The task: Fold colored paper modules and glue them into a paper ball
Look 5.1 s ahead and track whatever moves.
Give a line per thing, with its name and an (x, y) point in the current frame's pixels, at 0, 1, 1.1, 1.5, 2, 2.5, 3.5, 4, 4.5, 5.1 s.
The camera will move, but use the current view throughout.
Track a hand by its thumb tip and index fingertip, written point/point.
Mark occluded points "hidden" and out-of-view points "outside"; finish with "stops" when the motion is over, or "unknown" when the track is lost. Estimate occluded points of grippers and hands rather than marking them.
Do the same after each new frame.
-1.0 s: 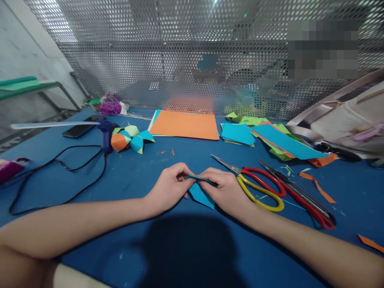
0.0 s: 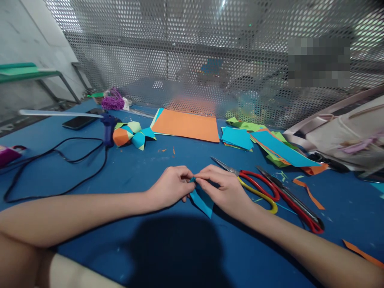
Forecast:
folded blue paper module: (202, 198) (199, 186) (199, 186) (199, 179) (201, 163) (194, 169) (195, 167) (195, 173) (195, 176) (194, 178)
left hand: (192, 185)/(193, 188) (196, 177)/(193, 178) (196, 179)/(193, 180) (192, 178)/(190, 179) (195, 165)/(185, 165) (199, 178)/(199, 174) (196, 174)/(197, 171) (200, 174)/(195, 170) (197, 173)/(193, 174) (198, 176)/(193, 177)
right hand: (199, 179)/(192, 183) (201, 178)/(198, 178) (202, 178)/(198, 178) (201, 178)/(197, 170) (197, 171)/(203, 167) (198, 175)/(198, 165) (205, 162)/(204, 152) (201, 172)/(199, 174) (204, 169)/(202, 166) (203, 172)/(200, 175)

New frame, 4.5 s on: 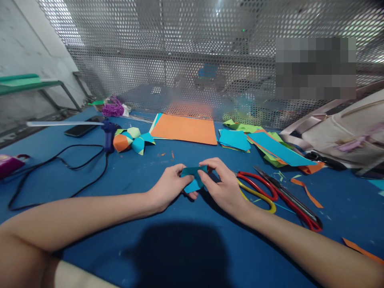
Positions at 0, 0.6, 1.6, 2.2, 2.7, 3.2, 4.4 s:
left hand: (196, 176)/(192, 177) (196, 179)/(192, 180) (195, 179)/(193, 181) (194, 180)/(194, 180) (196, 175)/(194, 176) (196, 173)/(195, 175) (195, 184)/(198, 176)
right hand: (202, 172)/(199, 169) (201, 175)/(198, 178) (200, 183)/(194, 179) (200, 177)/(193, 174) (200, 176)/(197, 168) (198, 178)/(194, 167) (200, 174)/(199, 178)

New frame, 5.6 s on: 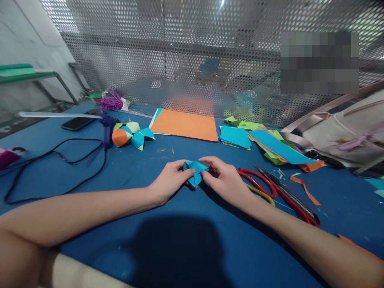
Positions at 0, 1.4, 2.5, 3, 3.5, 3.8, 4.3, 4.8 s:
folded blue paper module: (196, 172) (196, 180) (194, 180) (197, 180) (193, 181) stops
left hand: (200, 171)/(201, 171) (202, 177)/(198, 182) (201, 180)/(197, 178) (200, 178)/(201, 178) (199, 174)/(198, 179) (197, 176)/(194, 180) (198, 173)/(197, 178) (200, 171)/(192, 181)
right hand: (204, 171)/(197, 163) (202, 171)/(200, 173) (204, 178)/(191, 164) (214, 163)/(195, 167) (198, 174)/(194, 170) (198, 173)/(195, 170) (197, 176)/(193, 170) (201, 174)/(191, 171)

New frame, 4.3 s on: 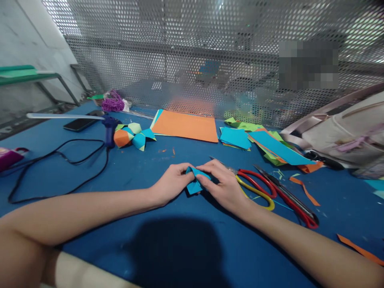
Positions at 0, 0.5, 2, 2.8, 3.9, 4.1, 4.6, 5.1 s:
left hand: (199, 173)/(198, 178) (201, 171)/(193, 181) (199, 179)/(198, 175) (196, 182)/(196, 173) (200, 182)/(198, 177) stops

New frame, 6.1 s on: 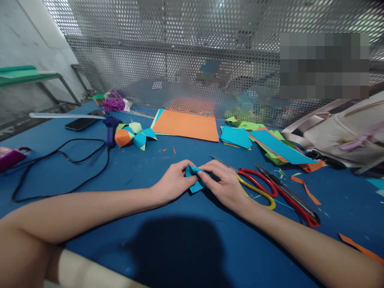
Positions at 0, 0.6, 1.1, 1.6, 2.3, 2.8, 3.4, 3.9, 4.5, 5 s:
folded blue paper module: (196, 178) (196, 175) (198, 175) (198, 176) (199, 177) (199, 176) (198, 170) (196, 174) (196, 175) (196, 177)
left hand: (199, 177)/(197, 175) (197, 174)/(196, 170) (195, 165)/(196, 167) (194, 167)/(195, 171) (195, 168)/(199, 167) (195, 164)/(198, 167) (192, 162)/(193, 162) (194, 162)/(195, 166) (194, 162)/(196, 164) (194, 163)/(198, 166)
right hand: (200, 173)/(195, 173) (201, 171)/(198, 172) (203, 169)/(199, 171) (202, 169)/(199, 171) (204, 169)/(201, 171) (203, 169)/(200, 170) (204, 166)/(199, 168) (203, 168)/(193, 166) stops

